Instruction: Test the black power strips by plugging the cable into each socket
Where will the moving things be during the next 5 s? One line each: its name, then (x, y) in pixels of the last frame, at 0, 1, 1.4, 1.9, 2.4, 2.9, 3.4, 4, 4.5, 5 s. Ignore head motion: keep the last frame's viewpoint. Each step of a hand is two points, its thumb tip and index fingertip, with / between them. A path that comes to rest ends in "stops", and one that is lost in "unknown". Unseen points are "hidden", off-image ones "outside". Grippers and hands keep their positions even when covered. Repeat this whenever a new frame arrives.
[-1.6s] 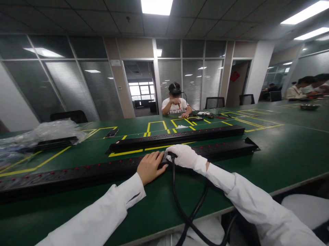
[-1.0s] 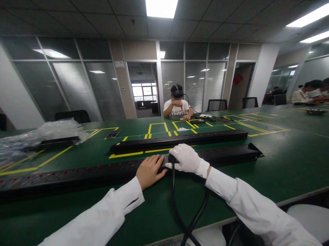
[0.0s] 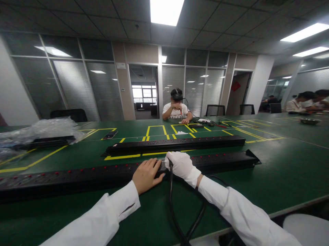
left hand: (162, 173)/(162, 160) (170, 172)/(165, 161) stops

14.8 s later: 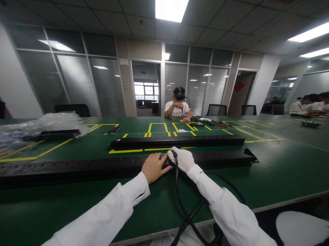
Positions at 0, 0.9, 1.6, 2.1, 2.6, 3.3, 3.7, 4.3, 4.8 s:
black power cable with plug: (175, 156) (175, 156) (175, 156) (176, 153) (174, 156) (186, 152) (185, 152) stops
right hand: (170, 152)/(172, 152) (169, 152)/(172, 152) (169, 152)/(172, 152) (171, 149)/(173, 154) (170, 152)/(172, 152) (181, 148)/(180, 150) unknown

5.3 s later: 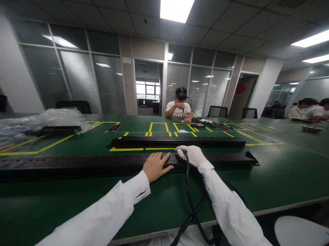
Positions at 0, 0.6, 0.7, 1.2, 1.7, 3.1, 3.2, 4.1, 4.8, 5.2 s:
black power cable with plug: (185, 154) (185, 154) (185, 154) (185, 154) (185, 154) (176, 154) (176, 155) (175, 161) stops
right hand: (180, 150)/(178, 148) (180, 150)/(178, 148) (180, 150)/(178, 147) (180, 150)/(178, 148) (180, 150)/(178, 148) (172, 151)/(173, 152) (173, 151)/(173, 152) (171, 155)/(171, 153) stops

